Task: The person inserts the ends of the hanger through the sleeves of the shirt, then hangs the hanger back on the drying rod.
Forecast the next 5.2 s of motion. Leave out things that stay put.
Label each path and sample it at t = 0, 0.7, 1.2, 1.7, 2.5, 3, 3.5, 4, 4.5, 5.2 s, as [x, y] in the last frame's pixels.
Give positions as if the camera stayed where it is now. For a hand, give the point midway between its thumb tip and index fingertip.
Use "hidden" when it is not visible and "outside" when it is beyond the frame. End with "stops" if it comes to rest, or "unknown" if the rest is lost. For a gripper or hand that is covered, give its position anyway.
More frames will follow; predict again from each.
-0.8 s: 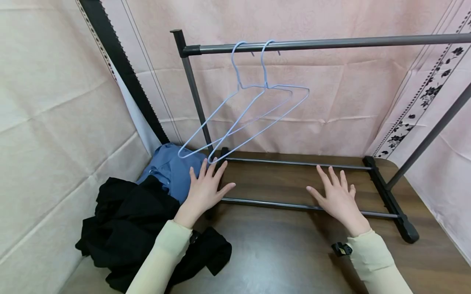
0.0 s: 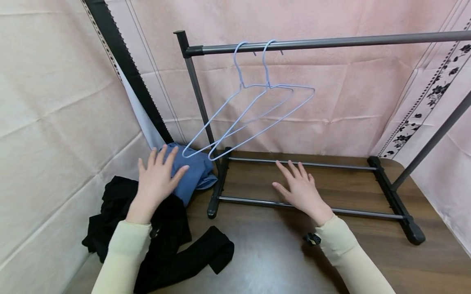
black shirt: [158, 237] [158, 237] [158, 237] [164, 229] [167, 233] [178, 238] [191, 242] [207, 236] [236, 215] [273, 198]
left hand: [181, 157] [118, 155] [121, 174] [127, 183] [136, 193] [153, 208] [182, 215] [197, 205] [220, 192] [232, 179]
right hand: [274, 173] [229, 184] [205, 215] [199, 242] [199, 247] [189, 240] [193, 231] [210, 215] [250, 192] [304, 173]

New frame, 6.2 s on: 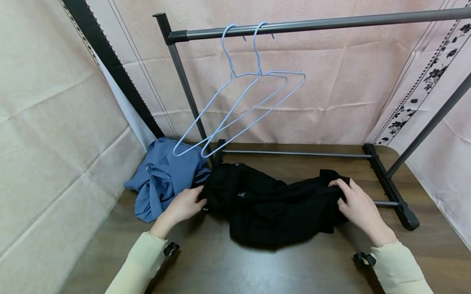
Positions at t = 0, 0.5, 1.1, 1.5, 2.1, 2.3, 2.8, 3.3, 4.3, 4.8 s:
black shirt: [274, 206] [278, 207] [277, 208] [277, 209] [278, 209] [277, 209] [277, 210] [277, 210] [254, 198] [250, 196]
left hand: [206, 196] [196, 185] [223, 186] [223, 192] [223, 192] [221, 193] [219, 196] [217, 200] [237, 192] [267, 233]
right hand: [334, 191] [350, 175] [298, 164] [273, 195] [276, 216] [276, 216] [279, 217] [284, 213] [264, 189] [263, 179]

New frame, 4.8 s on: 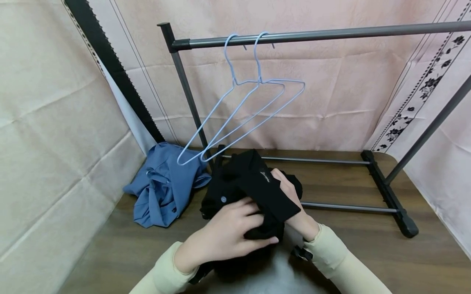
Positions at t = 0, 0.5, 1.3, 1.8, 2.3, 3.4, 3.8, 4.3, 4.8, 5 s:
black shirt: [250, 200] [254, 219] [255, 226] [254, 225] [254, 225] [254, 225] [258, 226] [264, 226] [268, 220] [272, 219]
left hand: [267, 237] [273, 252] [249, 230] [234, 195] [231, 196] [237, 205] [230, 205] [209, 194] [186, 183] [179, 181]
right hand: [263, 184] [274, 195] [285, 214] [287, 240] [287, 253] [284, 262] [291, 234] [316, 221] [349, 201] [360, 198]

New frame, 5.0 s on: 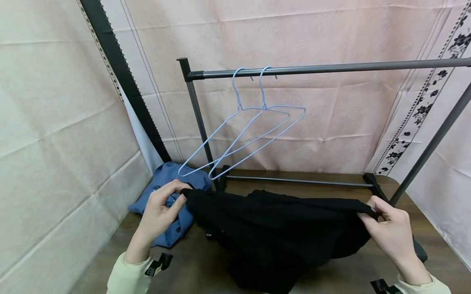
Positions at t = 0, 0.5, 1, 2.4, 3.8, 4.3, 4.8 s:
black shirt: [278, 233] [283, 236] [281, 239] [279, 240] [275, 240] [280, 242] [280, 243]
left hand: [189, 194] [215, 206] [219, 223] [222, 242] [220, 232] stops
right hand: [364, 214] [347, 210] [324, 217] [280, 278] [316, 214] [305, 223] [303, 222]

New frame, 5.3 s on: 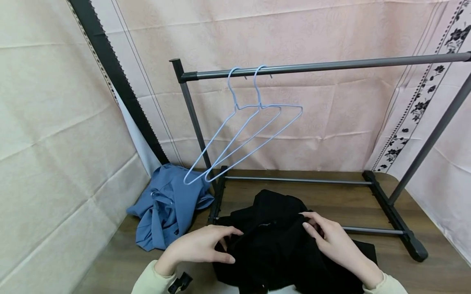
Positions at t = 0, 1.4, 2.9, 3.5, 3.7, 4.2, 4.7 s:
black shirt: [280, 247] [278, 247] [279, 246] [283, 245] [280, 245] [277, 243] [278, 237]
left hand: [237, 246] [245, 240] [246, 210] [242, 221] [236, 211] [230, 206] [227, 204]
right hand: [300, 221] [289, 239] [298, 212] [306, 206] [305, 210] [302, 218] [307, 210]

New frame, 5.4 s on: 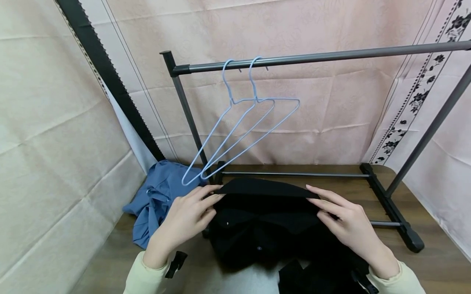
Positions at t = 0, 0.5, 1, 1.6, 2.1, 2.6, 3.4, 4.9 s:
black shirt: [276, 231] [274, 234] [272, 235] [271, 231] [273, 225] [272, 216] [278, 224] [279, 224]
light blue wire hanger: [252, 126] [252, 126] [252, 126] [252, 126] [252, 126] [252, 126] [252, 126] [246, 111]
left hand: [218, 199] [224, 204] [227, 205] [248, 205] [256, 190] [239, 173] [219, 142] [205, 141]
right hand: [310, 205] [307, 206] [301, 207] [291, 196] [284, 181] [294, 160] [304, 164] [304, 164]

